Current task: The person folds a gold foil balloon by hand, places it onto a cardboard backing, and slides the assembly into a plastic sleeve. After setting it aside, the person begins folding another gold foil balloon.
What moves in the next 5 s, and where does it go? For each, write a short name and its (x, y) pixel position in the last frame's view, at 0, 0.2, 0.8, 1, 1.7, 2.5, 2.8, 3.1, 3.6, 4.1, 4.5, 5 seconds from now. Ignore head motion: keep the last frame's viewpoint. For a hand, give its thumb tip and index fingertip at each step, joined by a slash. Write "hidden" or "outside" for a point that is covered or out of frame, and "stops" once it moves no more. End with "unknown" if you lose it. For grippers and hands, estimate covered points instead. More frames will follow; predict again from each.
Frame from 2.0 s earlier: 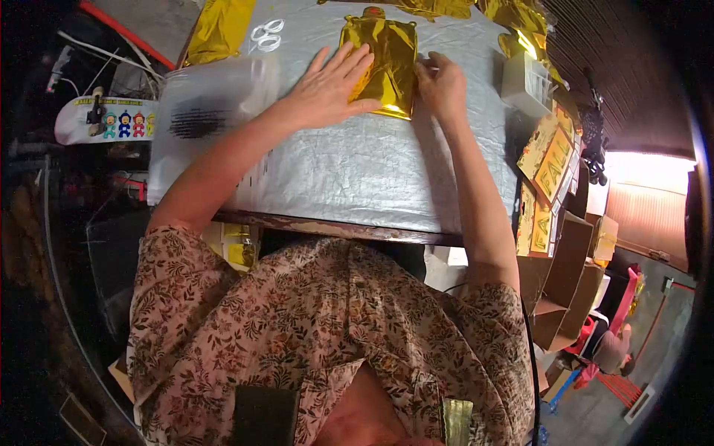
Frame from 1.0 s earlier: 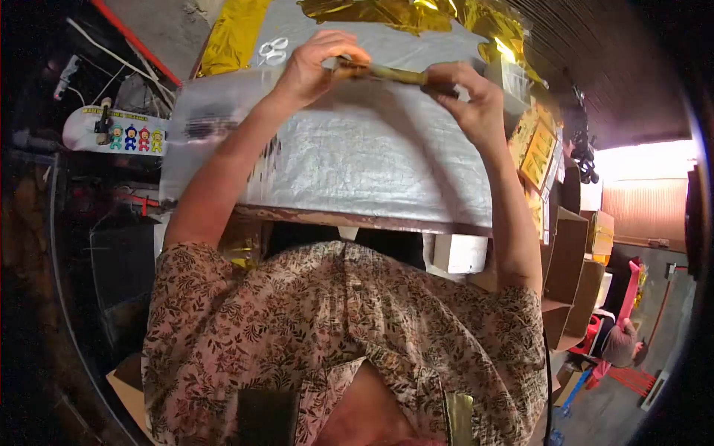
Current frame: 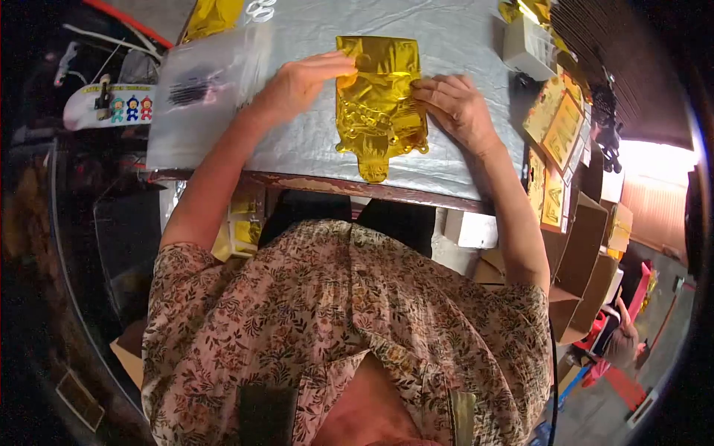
gold foil balloon: (379, 98) (379, 96) (381, 96) (381, 94) (379, 91) (383, 74) (381, 70) stops
left hand: (321, 77)/(352, 67) (311, 86)/(338, 62) (347, 87)/(366, 53) (346, 91)/(364, 58) (330, 81)/(358, 49) (347, 107)/(353, 90) (351, 99)/(352, 82) (352, 101)/(343, 92) (352, 101)/(344, 88) (351, 94)/(332, 93) stops

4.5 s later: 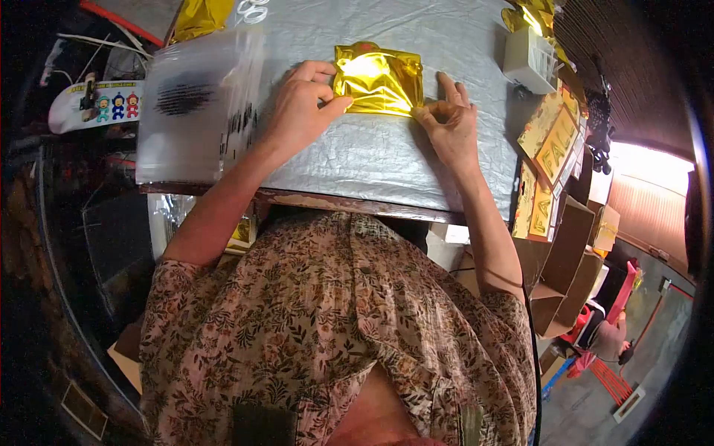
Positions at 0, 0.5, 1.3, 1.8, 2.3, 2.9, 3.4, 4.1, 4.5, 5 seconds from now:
left hand: (346, 104)/(325, 107) (345, 108)/(326, 105) (344, 106)/(323, 111) (344, 107)/(324, 107) (348, 109)/(350, 66) (366, 106)/(373, 71) (360, 97)/(371, 62) (373, 69)/(346, 53) (371, 71)/(364, 50) (381, 69)/(375, 60)
right hand: (414, 112)/(421, 113) (415, 110)/(420, 111) (414, 110)/(427, 107) (372, 130)/(397, 81) unknown

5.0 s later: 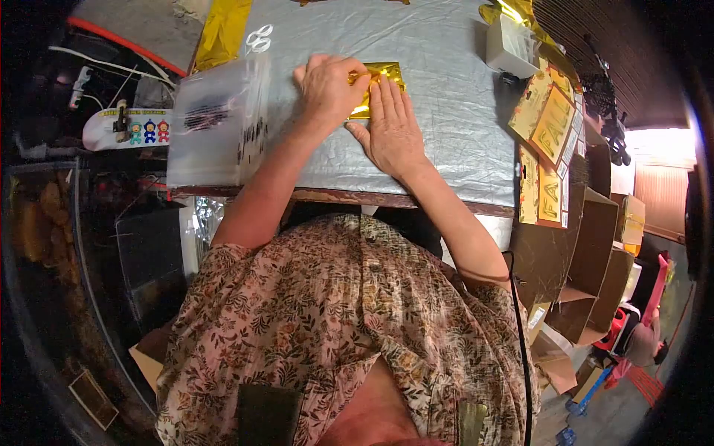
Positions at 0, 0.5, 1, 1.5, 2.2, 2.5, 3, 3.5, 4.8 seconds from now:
gold foil balloon: (371, 89) (365, 90) (368, 89) (361, 89) (359, 90) (358, 91) (374, 119) (376, 119) (381, 119)
left hand: (366, 76)/(360, 70) (351, 73)/(344, 65) (357, 98)/(360, 69) (360, 110)/(358, 69) (351, 114)/(351, 69) (347, 111)/(346, 72) (362, 139)/(361, 93) unknown

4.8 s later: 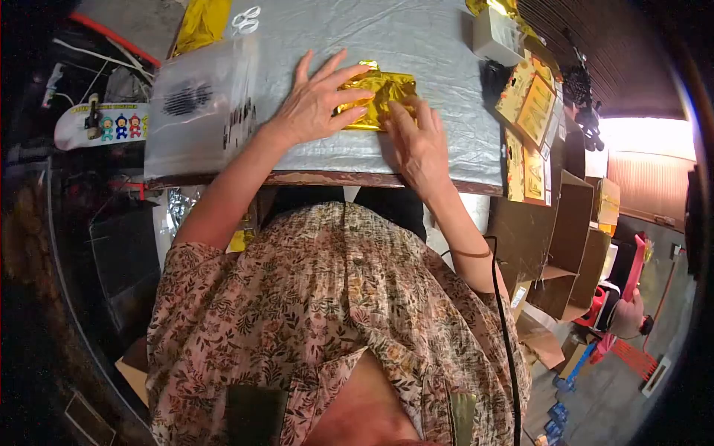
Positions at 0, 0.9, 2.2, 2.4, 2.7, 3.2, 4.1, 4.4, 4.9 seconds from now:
gold foil balloon: (377, 99) (381, 99) (378, 98) (376, 98) (380, 93) (387, 99) (415, 115) (387, 118) (378, 111)
left hand: (360, 110)/(366, 95) (373, 91)/(364, 68) (366, 98)/(364, 84) (360, 129)/(356, 116) (363, 120)/(363, 116) (299, 49)/(330, 47) (378, 98)/(393, 80) (359, 96)/(356, 66) (358, 102)/(363, 87)
right hand: (392, 124)/(395, 101) (393, 127)/(396, 109) (389, 129)/(386, 103) (388, 129)/(384, 104) (386, 129)/(384, 106) (418, 109)/(405, 111) (429, 123)/(410, 114) (413, 123)/(396, 110) (409, 118)/(402, 120)

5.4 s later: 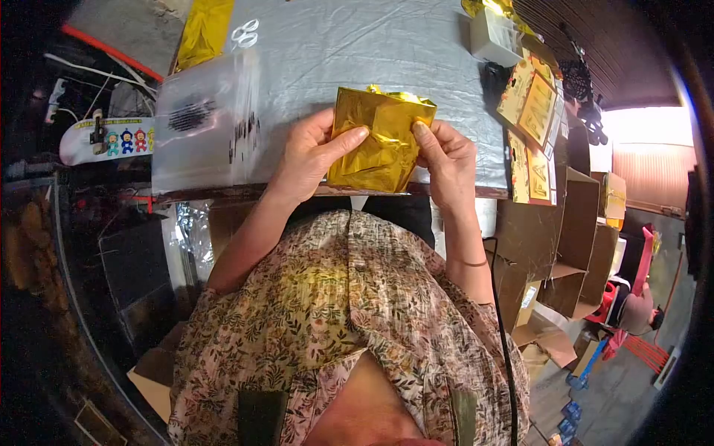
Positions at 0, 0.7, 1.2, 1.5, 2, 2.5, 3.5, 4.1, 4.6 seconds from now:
gold foil balloon: (379, 139) (378, 148) (379, 144) (376, 132) (382, 131) (402, 127) (571, 197) (575, 192) (504, 116)
cardboard backing card printed FALL: (532, 103) (532, 103) (532, 103) (532, 103) (532, 103) (532, 103) (546, 108) (591, 115) (339, 118)
left hand: (363, 131)/(371, 121) (361, 134)/(371, 123) (360, 128)/(371, 122) (355, 113)/(366, 109) (355, 112)/(366, 115) (369, 104)/(380, 113) (508, 119)/(517, 117) (565, 90)/(569, 87) (309, 33)/(305, 29)
right hand: (418, 129)/(407, 132) (426, 116)/(415, 117) (436, 111)/(421, 118) (412, 138)/(406, 138) (420, 133)/(415, 134) (435, 133)/(430, 134) (577, 211)/(573, 201) (569, 217)/(570, 198) (513, 138)/(510, 122)

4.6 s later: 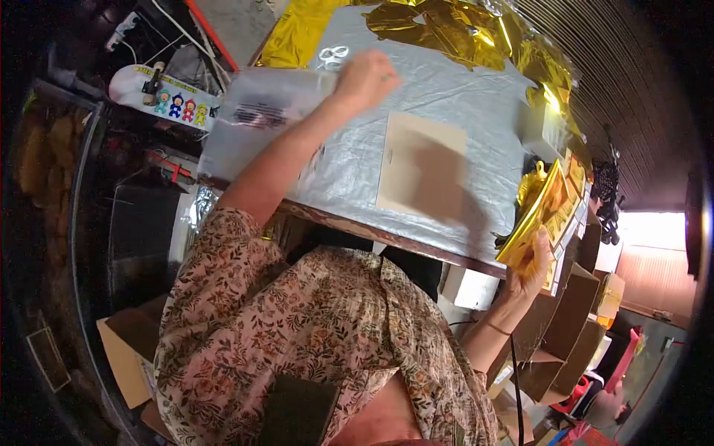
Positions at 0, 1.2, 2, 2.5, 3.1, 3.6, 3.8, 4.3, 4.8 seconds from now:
gold foil balloon: (535, 212) (474, 170) (453, 199) (448, 192) (457, 183) (467, 191) (464, 194) (452, 183) (457, 151)
left hand: (394, 82)/(391, 77) (423, 138)/(433, 120) (428, 180)/(439, 179) (415, 179)/(426, 168) (420, 169)/(435, 164) (430, 176)/(446, 157) (432, 185)/(451, 172) (435, 168)/(441, 156) (452, 110)/(455, 125)
right hand: (537, 233)/(538, 218) (492, 193)/(484, 184) (476, 201)/(468, 196) (473, 200)/(465, 194) (479, 197)/(470, 189) (482, 201)/(476, 194) (481, 201)/(475, 196) (475, 195)/(467, 190) (484, 163)/(475, 156)

